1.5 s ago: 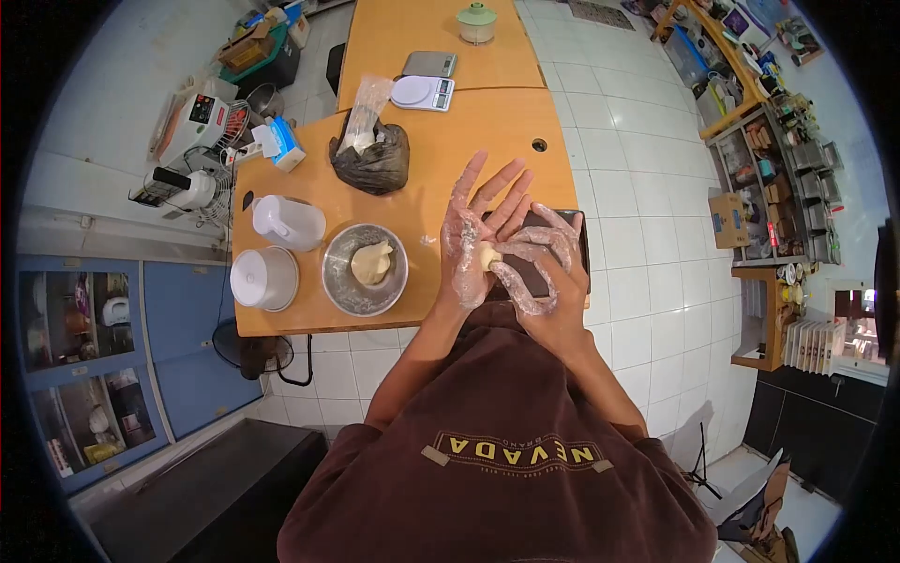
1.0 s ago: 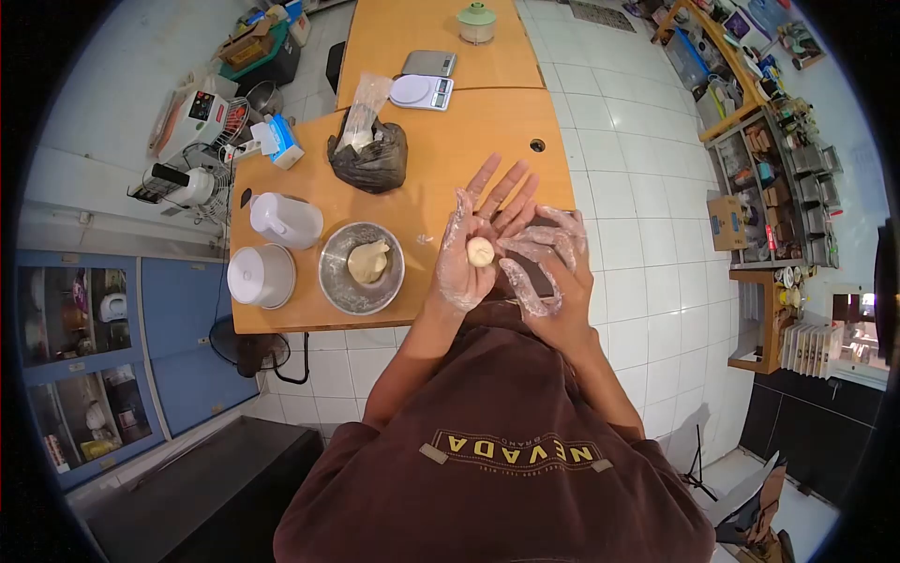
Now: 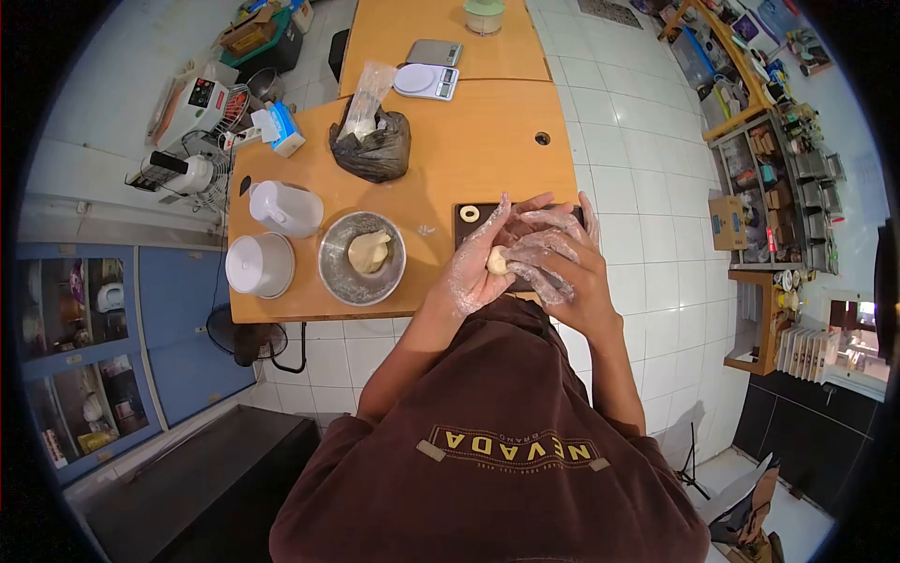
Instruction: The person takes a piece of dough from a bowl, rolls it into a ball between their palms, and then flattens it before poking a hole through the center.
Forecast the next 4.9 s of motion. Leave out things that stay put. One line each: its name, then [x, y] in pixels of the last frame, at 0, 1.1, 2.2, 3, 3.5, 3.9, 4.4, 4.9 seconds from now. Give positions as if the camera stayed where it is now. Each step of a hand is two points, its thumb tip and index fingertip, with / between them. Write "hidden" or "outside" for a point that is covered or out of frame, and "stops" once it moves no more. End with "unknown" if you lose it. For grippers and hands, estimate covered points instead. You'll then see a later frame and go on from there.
small piece of pale dough: [498, 260] [486, 256] [490, 240] [489, 241] [493, 248] [495, 244] [499, 250] [492, 242]
left hand: [501, 195]/[554, 200] [453, 195]/[493, 157] [453, 184]/[495, 158] [460, 190]/[495, 166] [462, 189]/[505, 167] [479, 189]/[527, 183] [487, 196]/[533, 194] [461, 195]/[507, 182]
right hand: [526, 271]/[516, 258] [504, 270]/[506, 254] [512, 246]/[513, 234] [511, 246]/[513, 235] [510, 245]/[512, 238] [520, 254]/[515, 229] [525, 264]/[522, 230] [513, 261]/[516, 240]

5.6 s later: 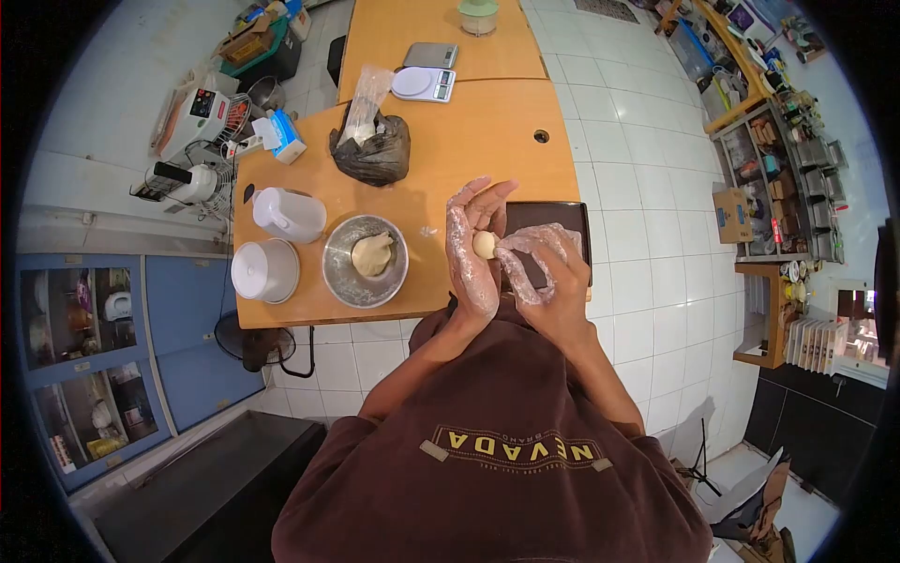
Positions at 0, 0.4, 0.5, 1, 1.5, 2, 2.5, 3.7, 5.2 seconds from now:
left hand: [449, 211]/[483, 181] [443, 197]/[476, 171] [444, 195]/[478, 170] [465, 194]/[506, 179] [461, 196]/[499, 177] [464, 224]/[478, 179] [458, 221]/[479, 176] [442, 202]/[466, 159] [414, 215]/[413, 111]
right hand: [511, 258]/[512, 242] [500, 264]/[503, 240] [498, 265]/[501, 242] [515, 272]/[507, 242] [509, 260]/[511, 237] [508, 259]/[508, 241] [504, 264]/[509, 242] [531, 244]/[481, 171] [491, 235]/[501, 137]

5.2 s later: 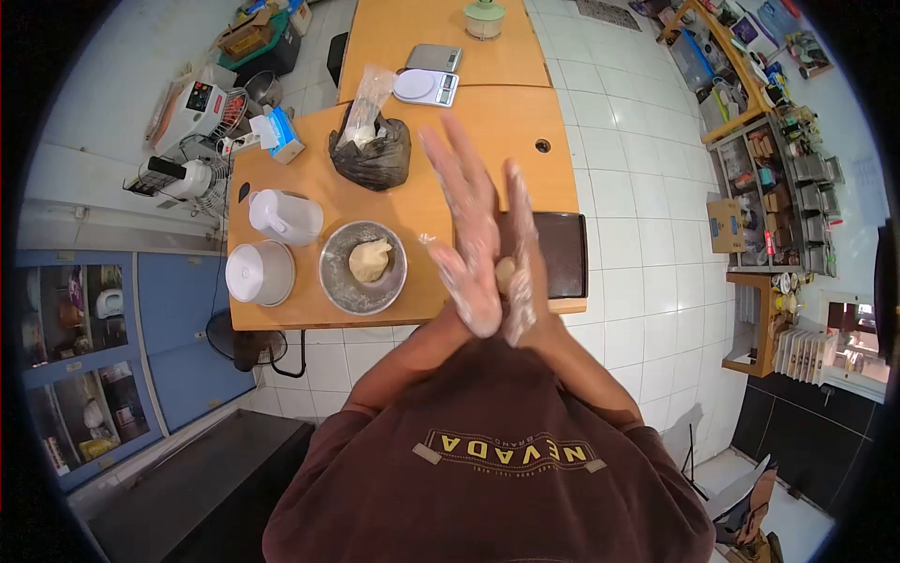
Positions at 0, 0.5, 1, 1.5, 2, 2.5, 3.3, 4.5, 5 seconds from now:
small piece of pale dough: [505, 274] [523, 283] [544, 278] [545, 264] [524, 264] [515, 256] [515, 263] [501, 262] [494, 262]
left hand: [445, 258]/[435, 134] [459, 312]/[471, 155] [470, 332]/[484, 170] [507, 275]/[505, 135] [490, 178]/[559, 164] [465, 180]/[537, 154] [462, 190]/[529, 165] [467, 193]/[535, 174] [447, 185]/[524, 159]
right hand: [514, 273]/[522, 165] [579, 289]/[558, 163] [596, 282]/[562, 154] [547, 299]/[557, 173] [593, 281]/[579, 153] [517, 277]/[520, 238] [517, 279]/[520, 246] [513, 287]/[513, 256] [501, 297]/[497, 271]

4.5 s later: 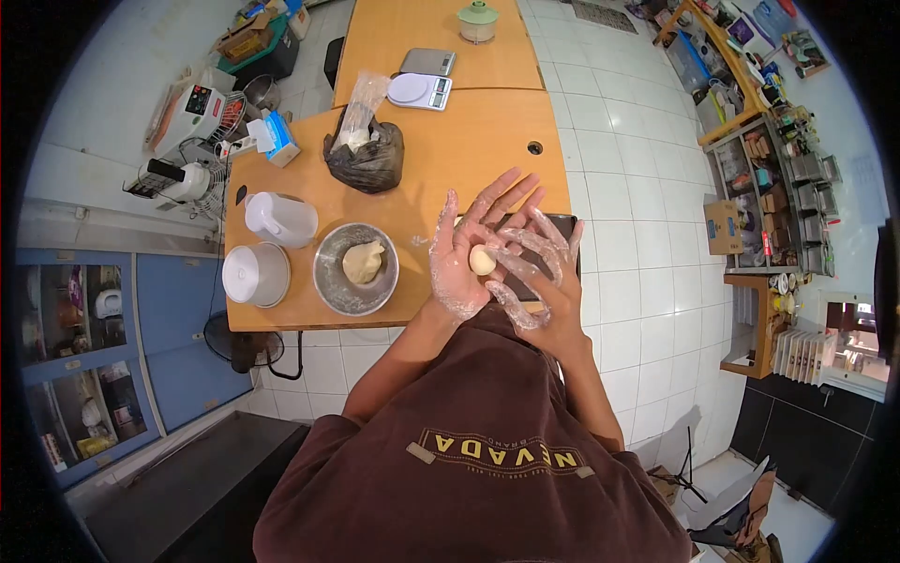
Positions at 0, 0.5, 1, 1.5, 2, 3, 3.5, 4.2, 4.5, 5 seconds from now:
left hand: [447, 191]/[516, 172] [427, 183]/[504, 157] [418, 182]/[506, 155] [419, 181]/[507, 158] [428, 180]/[516, 161] [421, 181]/[513, 156] [416, 181]/[503, 149] [411, 187]/[499, 150] [414, 190]/[497, 158] [399, 190]/[485, 152]
right hand: [495, 284]/[493, 252] [484, 294]/[479, 268] [489, 296]/[489, 262] [476, 299]/[475, 267] [480, 304]/[481, 265] [483, 265]/[561, 195] [483, 253]/[564, 193] [476, 249]/[555, 187] [480, 248]/[554, 189] [466, 264]/[541, 192]

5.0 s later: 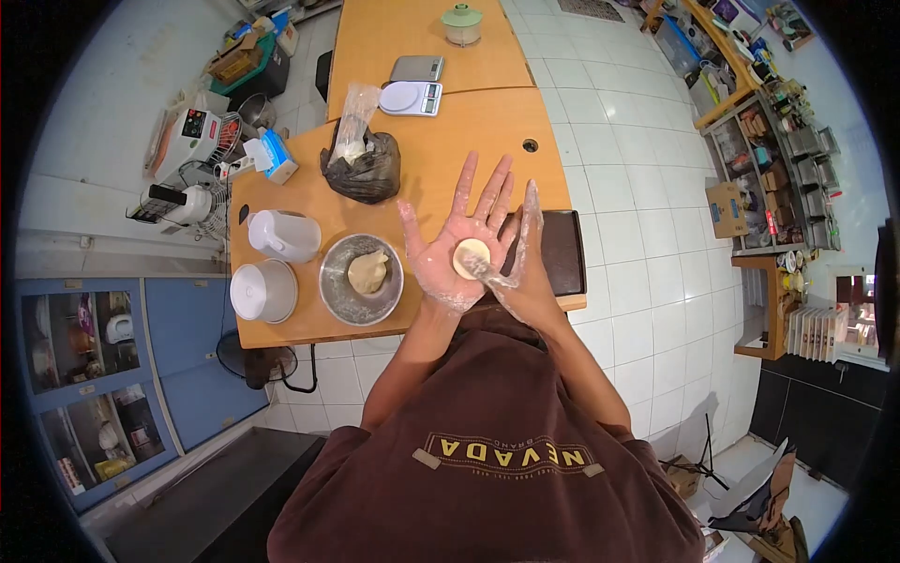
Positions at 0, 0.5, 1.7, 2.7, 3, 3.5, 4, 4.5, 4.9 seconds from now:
small piece of pale dough: [471, 259] [470, 258] [472, 262] [477, 257] [478, 256] [487, 263] [504, 273] [516, 271] [499, 265]
right hand: [464, 268]/[533, 190] [470, 265]/[536, 180] [472, 272]/[545, 181] [471, 257]/[539, 182] [461, 275]/[530, 186] [475, 280]/[530, 178] [510, 284]/[512, 258] [517, 279]/[516, 267] [503, 269]/[502, 260]

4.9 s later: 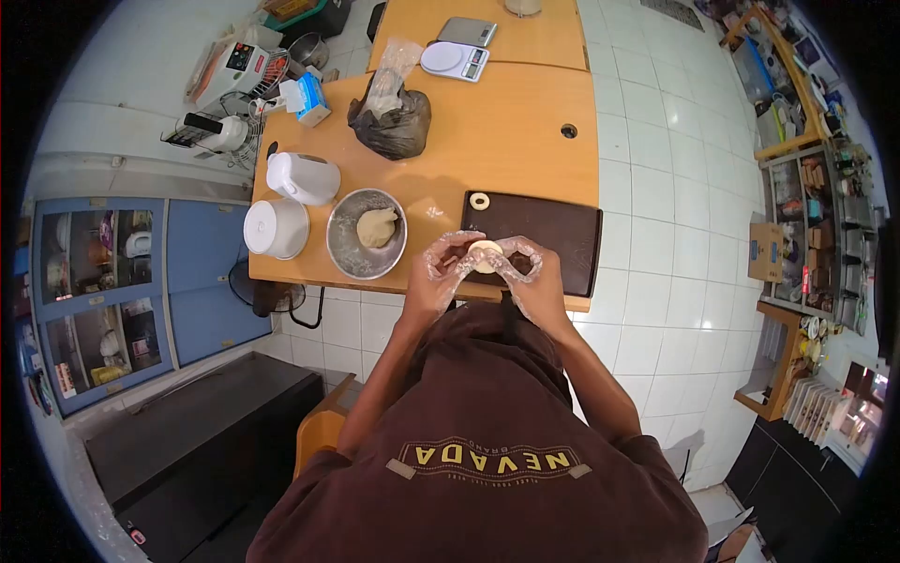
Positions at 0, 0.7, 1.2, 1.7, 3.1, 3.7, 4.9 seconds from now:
small piece of pale dough: [485, 256] [387, 228] [333, 226] [329, 235] [341, 228] [338, 215] [334, 214]
left hand: [476, 258]/[480, 244] [378, 230]/[385, 216] [325, 232]/[332, 218] [321, 233]/[330, 219] [331, 222]/[338, 207] [329, 218]/[335, 205] [324, 213]/[334, 202]
right hand: [488, 261]/[491, 250] [390, 233]/[398, 227] [333, 235]/[341, 231] [326, 244]/[333, 243] [339, 236]/[346, 234] [338, 221]/[345, 221] [336, 219]/[344, 225]

